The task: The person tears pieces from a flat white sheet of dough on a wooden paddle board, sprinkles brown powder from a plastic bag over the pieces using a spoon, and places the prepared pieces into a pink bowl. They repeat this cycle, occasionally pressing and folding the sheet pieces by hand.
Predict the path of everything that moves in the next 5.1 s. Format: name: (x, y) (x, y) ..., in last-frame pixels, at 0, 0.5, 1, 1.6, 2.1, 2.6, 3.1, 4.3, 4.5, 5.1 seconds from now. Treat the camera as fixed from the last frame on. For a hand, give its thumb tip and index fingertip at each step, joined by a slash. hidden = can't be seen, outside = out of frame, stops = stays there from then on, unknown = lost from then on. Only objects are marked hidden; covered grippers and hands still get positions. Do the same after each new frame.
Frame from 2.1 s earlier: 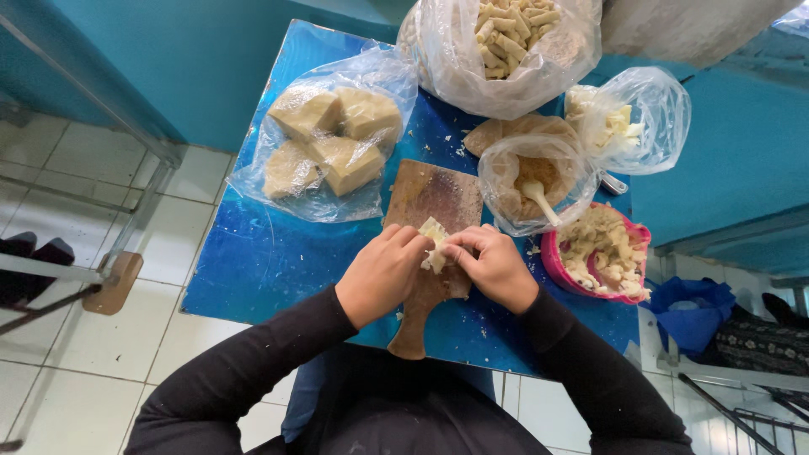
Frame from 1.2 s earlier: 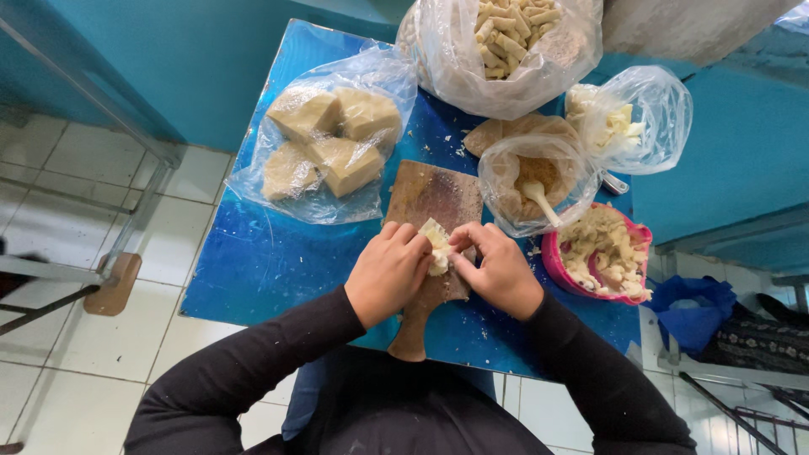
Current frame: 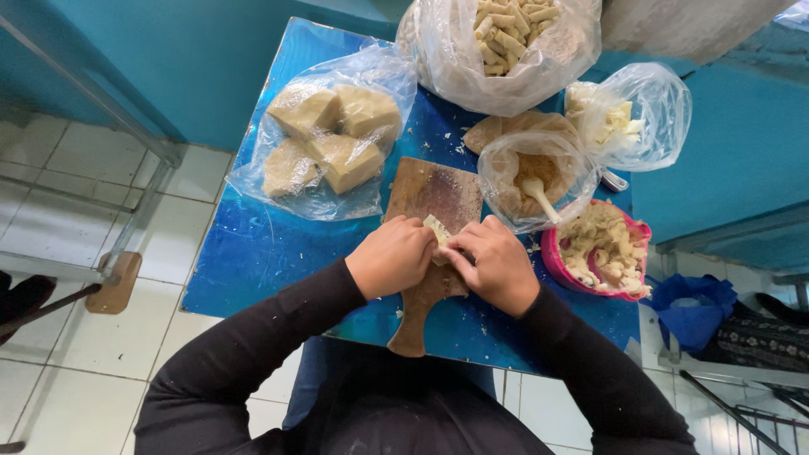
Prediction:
thin pale dough wrapper: (436, 233) (439, 233) (436, 232) (436, 227) (434, 221) (432, 218) (428, 214) (410, 178) (416, 193) (425, 201)
left hand: (432, 248)/(425, 251) (433, 244)/(428, 241) (419, 248)/(427, 243) (421, 231)/(423, 229) (419, 233)/(422, 231) (415, 232)/(419, 226) (418, 227)/(422, 208) (399, 169)/(407, 176) (405, 182)/(412, 190) (423, 189)/(421, 193)
right hand: (447, 255)/(450, 248) (444, 249)/(452, 249) (455, 251)/(443, 243) (447, 238)/(449, 232) (446, 228)/(442, 225) (441, 229)/(442, 224) (449, 228)/(434, 216) (466, 240)/(445, 193) (451, 268)/(413, 234) (477, 264)/(453, 226)

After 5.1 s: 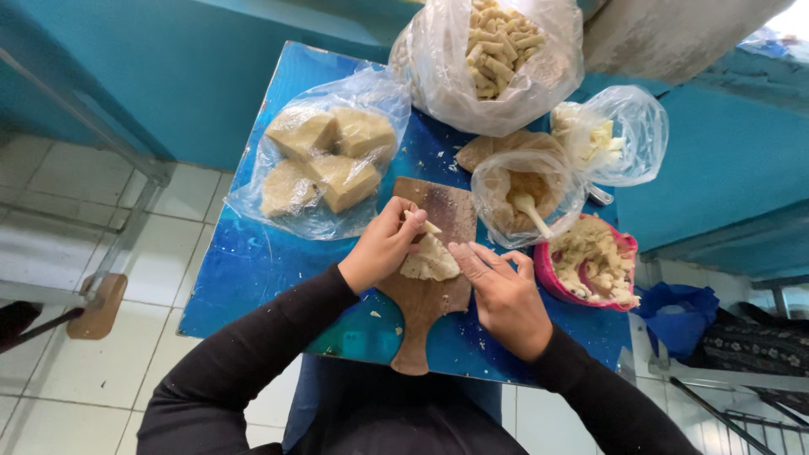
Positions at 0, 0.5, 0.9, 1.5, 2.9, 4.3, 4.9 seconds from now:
cream plastic spoon: (531, 211) (531, 211) (531, 211) (531, 211) (531, 211) (539, 192) (533, 212)
left hand: (423, 212)/(421, 215) (583, 47)/outside (429, 284)/(430, 270) (411, 263)/(401, 258) (410, 260)/(401, 251) (422, 284)/(427, 272) (421, 277)/(421, 267)
right hand: (478, 284)/(454, 249) (512, 284)/(511, 269) (581, 322)/(598, 292) (569, 306)/(581, 283) (475, 268)/(441, 236) (568, 184)/(562, 185) (580, 212)/(570, 210)

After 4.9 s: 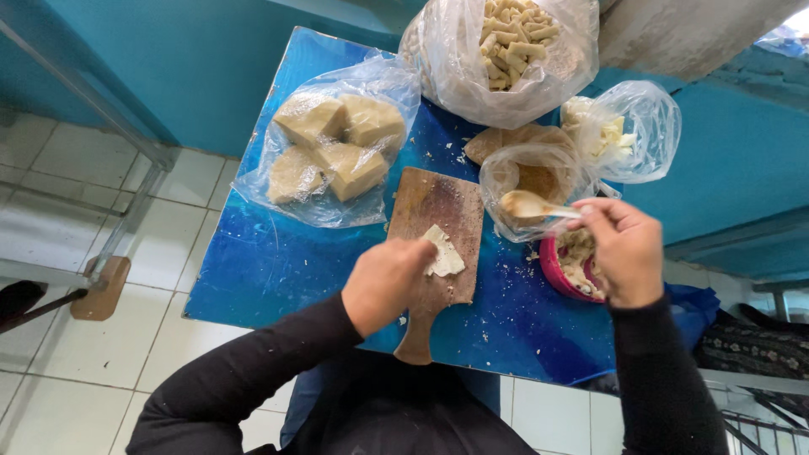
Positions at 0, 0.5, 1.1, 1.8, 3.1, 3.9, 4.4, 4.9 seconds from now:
thin pale dough wrapper: (440, 254) (436, 255) (437, 256) (443, 251) (436, 237) stops
cream plastic spoon: (540, 207) (463, 247) (462, 253) (530, 200) stops
left hand: (425, 269)/(425, 259) (413, 260)/(402, 254) (419, 253)/(418, 235) (433, 249)/(441, 227) (439, 273)/(431, 253) (428, 258)/(428, 245) (429, 241)/(426, 239) (421, 240)/(427, 232)
right hand: (587, 209)/(577, 206) (506, 251)/(497, 243) (513, 287)/(489, 271) (473, 249)/(480, 243) (450, 259)/(448, 251) (456, 254)/(445, 239) (445, 239)/(447, 233) (443, 240)/(442, 232)

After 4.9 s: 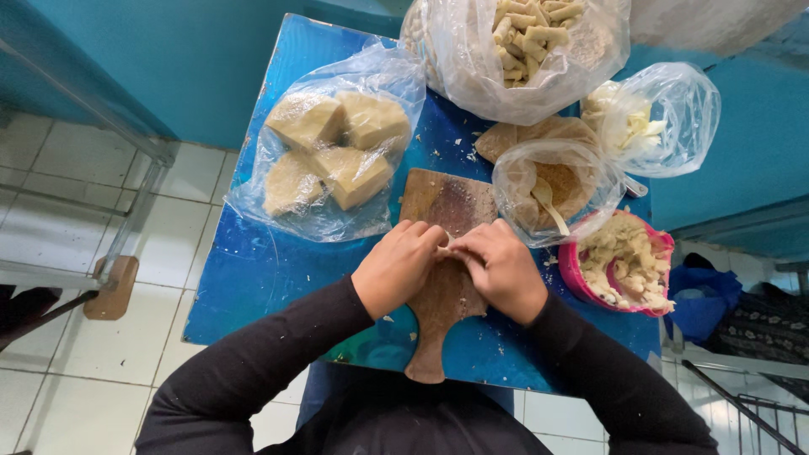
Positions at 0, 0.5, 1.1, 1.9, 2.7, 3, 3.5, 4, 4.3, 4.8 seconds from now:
thin pale dough wrapper: (446, 248) (446, 244) (450, 234) (456, 220) hidden hidden hidden hidden hidden hidden
left hand: (433, 255)/(439, 247) (431, 257)/(436, 246) (432, 249)/(435, 242) (446, 238)/(452, 189) (526, 40)/outside (358, 218)/(338, 179) (329, 153)/(327, 144) (304, 196)/(299, 195) (286, 173)/(278, 169) (302, 198)/(279, 177)
right hand: (457, 255)/(455, 247) (458, 257)/(459, 248) (455, 248)/(454, 238) (469, 224)/(473, 207) (458, 262)/(466, 228) (445, 275)/(450, 242) (441, 275)/(443, 242) (438, 277)/(438, 246) stops

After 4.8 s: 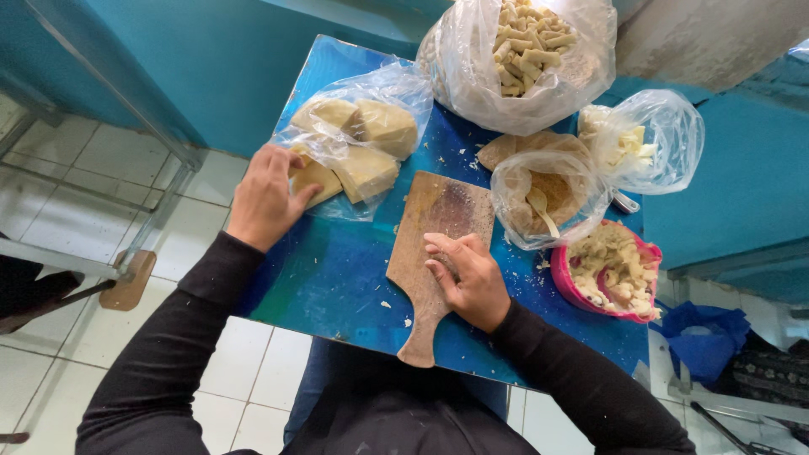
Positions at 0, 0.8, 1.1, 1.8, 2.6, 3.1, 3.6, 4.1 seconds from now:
wooden paddle board: (437, 250) (440, 249) (443, 269) stops
small stack of triangular dough wrappers: (313, 179) (342, 271) (400, 229) (442, 213) (440, 215) (416, 183) (445, 206) (442, 216)
thin pale dough wrapper: hidden hidden hidden hidden (469, 203) (443, 214) (458, 226) hidden
left hand: (314, 186)/(295, 165) (346, 283)/(345, 263) (402, 232)/(402, 207) (424, 217)/(431, 182) (430, 226)/(424, 177) (405, 203)/(390, 155) (432, 227)/(429, 171) (432, 228)/(423, 171)
right hand: (428, 265)/(429, 234) (409, 334)/(382, 299) (421, 356)/(390, 320) (445, 230)/(445, 215) (488, 199)/(480, 199) (441, 239)/(442, 231) (444, 228)/(448, 209) (462, 217)/(457, 216)

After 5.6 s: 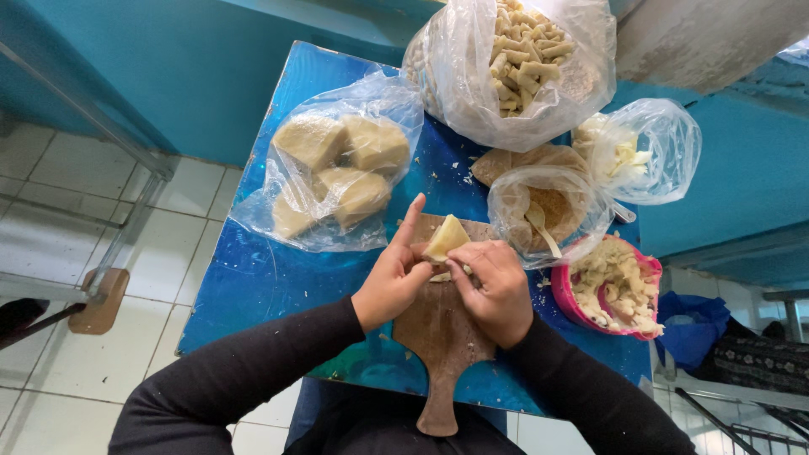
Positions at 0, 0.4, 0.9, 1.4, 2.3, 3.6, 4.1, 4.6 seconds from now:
small stack of triangular dough wrappers: (445, 239) (438, 247) (419, 219) (435, 233) (440, 250) (446, 249) (434, 246) (420, 234)
thin pale dough wrapper: hidden (459, 244) (447, 258) (448, 270) hidden hidden hidden hidden
thin pale dough wrapper: hidden hidden hidden hidden (491, 233) (450, 284) stops
thin pale dough wrapper: hidden hidden hidden hidden hidden hidden (476, 249) (487, 262)
left hand: (431, 269)/(419, 195) (433, 260)/(415, 197) (408, 237)/(382, 181) (424, 251)/(406, 190) (429, 262)/(419, 195) (441, 268)/(434, 209) (423, 252)/(417, 202) (407, 242)/(403, 197)
right hand: (451, 266)/(453, 253) (478, 244)/(470, 245) (453, 286)/(454, 279) (442, 301)/(451, 283) (508, 233)/(503, 229) (456, 271)/(467, 257) (490, 253)/(491, 245) (498, 278)/(501, 263)

